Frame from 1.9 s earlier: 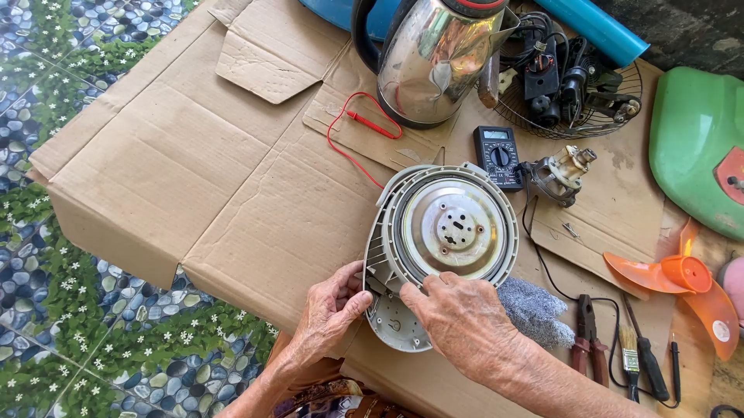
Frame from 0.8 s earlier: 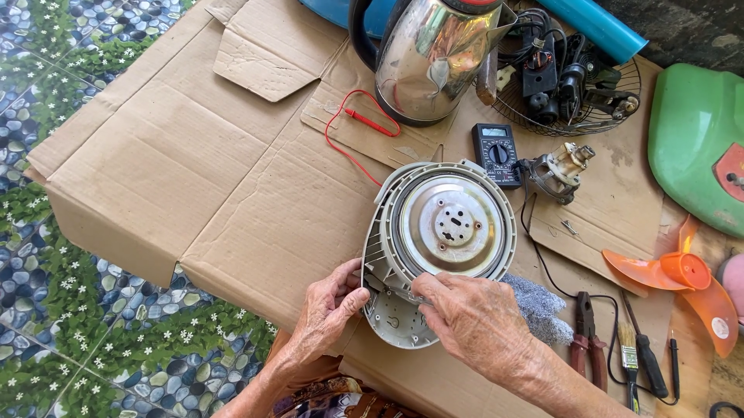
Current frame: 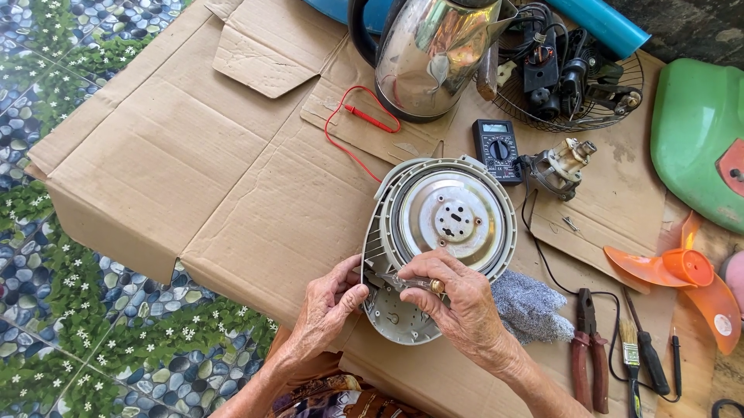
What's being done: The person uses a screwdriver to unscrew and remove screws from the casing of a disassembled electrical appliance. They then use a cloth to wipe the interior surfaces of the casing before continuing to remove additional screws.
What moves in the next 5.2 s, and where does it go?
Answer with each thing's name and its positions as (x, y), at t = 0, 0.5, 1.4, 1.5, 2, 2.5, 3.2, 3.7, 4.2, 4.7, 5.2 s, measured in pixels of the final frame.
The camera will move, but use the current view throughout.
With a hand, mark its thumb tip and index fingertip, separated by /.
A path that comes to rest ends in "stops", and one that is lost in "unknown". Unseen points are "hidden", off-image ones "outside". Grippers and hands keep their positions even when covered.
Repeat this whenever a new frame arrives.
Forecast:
small clear screwdriver with brass cap: (415, 283) (430, 284) (433, 284) (433, 284) (433, 284) (409, 312) (429, 298) (415, 297) (401, 279) stops
right hand: (402, 299)/(404, 276) (417, 292)/(424, 275) (422, 295)/(425, 276) (422, 295)/(425, 276) (422, 295)/(426, 278) (396, 320)/(401, 304) (414, 308)/(422, 291) (399, 308)/(406, 289) (386, 289)/(393, 271) (388, 289)/(394, 272) (388, 283)/(394, 266)

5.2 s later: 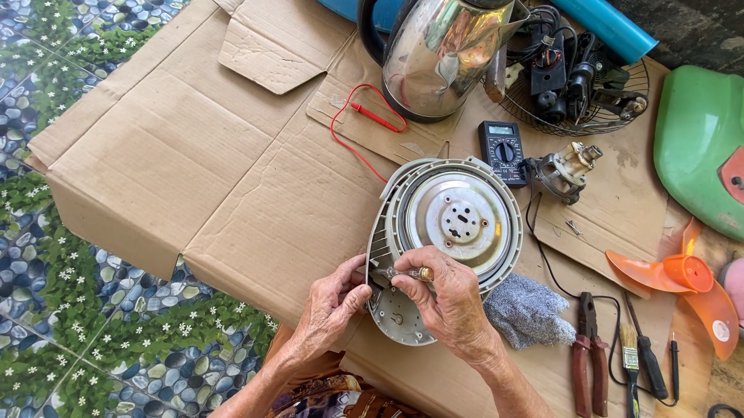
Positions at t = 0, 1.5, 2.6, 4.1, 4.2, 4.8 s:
small clear screwdriver with brass cap: (406, 274) (435, 287) (447, 323) stops
left hand: (369, 292)/(372, 258) (364, 292)/(368, 265) (391, 341)/(370, 298) (359, 318)/(367, 303) stops
right hand: (394, 282)/(400, 266) (416, 295)/(427, 283) (427, 320)/(438, 311) stops

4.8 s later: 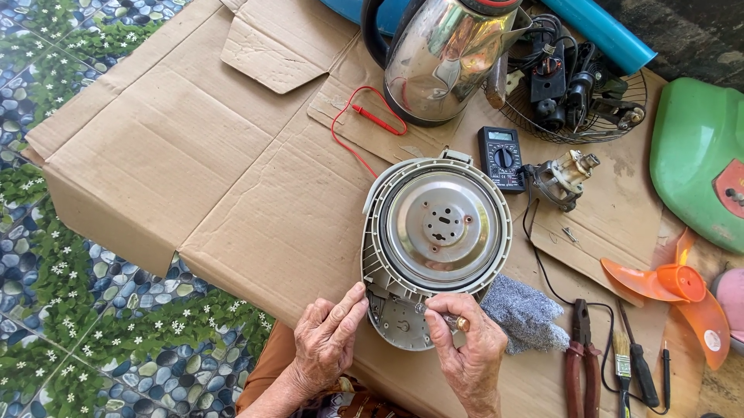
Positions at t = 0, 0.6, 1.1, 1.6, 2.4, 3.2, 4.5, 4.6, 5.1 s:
small clear screwdriver with brass cap: (446, 318) (432, 338) (440, 353) (441, 342) (431, 310) (420, 308) (423, 303) (423, 304) (417, 304)
left hand: (356, 315)/(365, 300) (358, 315)/(367, 300) (358, 314)/(367, 299) (358, 314)/(367, 299) (359, 313)/(368, 298) (354, 316)/(369, 297) (415, 301)/(413, 295) (416, 302)/(413, 294) (416, 304)/(407, 298)
right hand: (426, 317)/(432, 306) (420, 347)/(419, 335) (425, 360)/(433, 351) (426, 348)/(436, 339) (416, 316)/(420, 305) (407, 314)/(411, 304) (409, 313)/(410, 280) (410, 313)/(412, 280) (411, 319)/(401, 294)

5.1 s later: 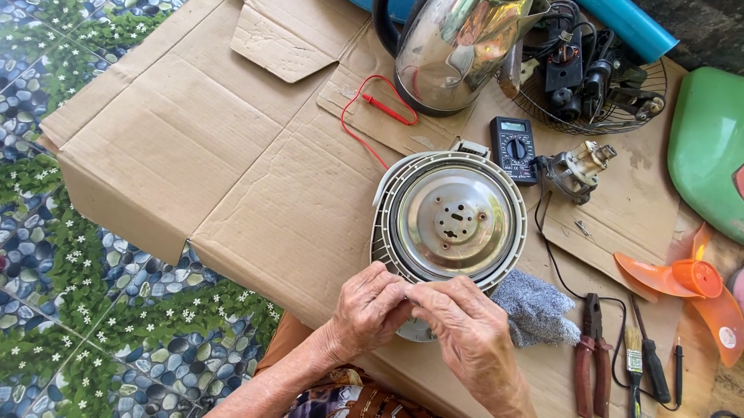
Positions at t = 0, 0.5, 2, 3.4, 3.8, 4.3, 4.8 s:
small clear screwdriver with brass cap: (420, 297) (413, 298) (465, 313) (450, 351) (448, 348) (452, 348) (446, 347)
left hand: (420, 297)/(411, 291) (418, 299)/(412, 288) (379, 287)/(369, 255) (395, 319)/(378, 263) (395, 308)/(378, 260) (396, 313)/(380, 259) (393, 314)/(379, 257)
right hand: (414, 311)/(405, 286) (406, 304)/(408, 285) (455, 312)/(472, 306) (446, 362)/(465, 359) (445, 361)/(461, 360) (448, 361)/(467, 360) (437, 357)/(456, 358)

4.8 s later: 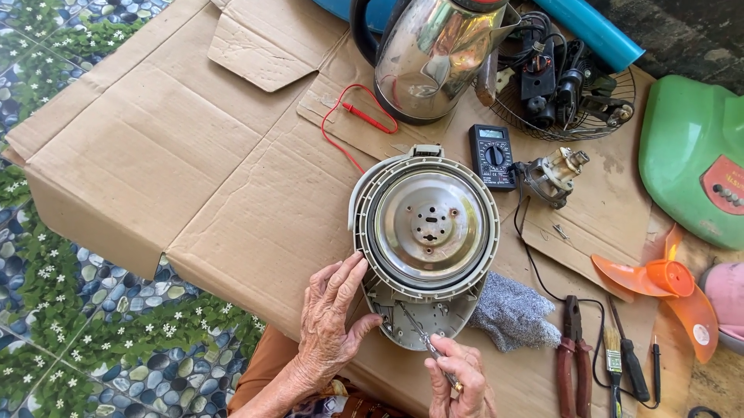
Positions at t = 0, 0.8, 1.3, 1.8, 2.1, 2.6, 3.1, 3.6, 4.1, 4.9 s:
small clear screwdriver with brass cap: (435, 351) (431, 341) (424, 314) hidden hidden hidden hidden hidden hidden hidden
right hand: (427, 361)/(445, 362) (425, 355)/(432, 352) (428, 328)/(433, 326) (413, 315)/(415, 307) (413, 323)/(416, 314) (419, 311)/(425, 303) (416, 324)/(424, 311) (432, 300)/(429, 297) (438, 302)/(438, 300) (445, 305)/(436, 292)

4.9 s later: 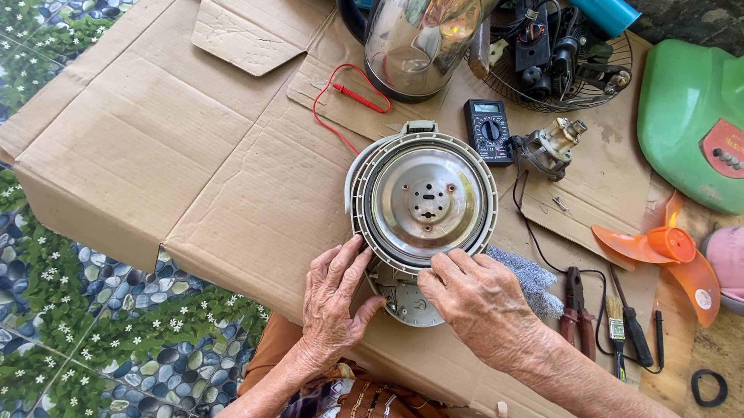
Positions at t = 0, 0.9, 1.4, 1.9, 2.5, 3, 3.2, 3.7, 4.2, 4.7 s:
left hand: (385, 298)/(370, 249) (386, 298)/(370, 250) (386, 297)/(370, 249) (385, 298)/(371, 247) (387, 301)/(373, 249) (386, 303)/(374, 249) (387, 304)/(368, 244) (350, 204)/(354, 187) (366, 193)/(373, 176) (372, 239)/(371, 177)
right hand: (441, 287)/(431, 275) (423, 291)/(421, 291) (418, 302)/(412, 294) (423, 292)/(429, 296) (430, 306)/(435, 311) (433, 308)/(437, 306) (428, 302)/(433, 299) (441, 304)/(446, 306) (448, 293)/(451, 298) (439, 304)/(432, 298)

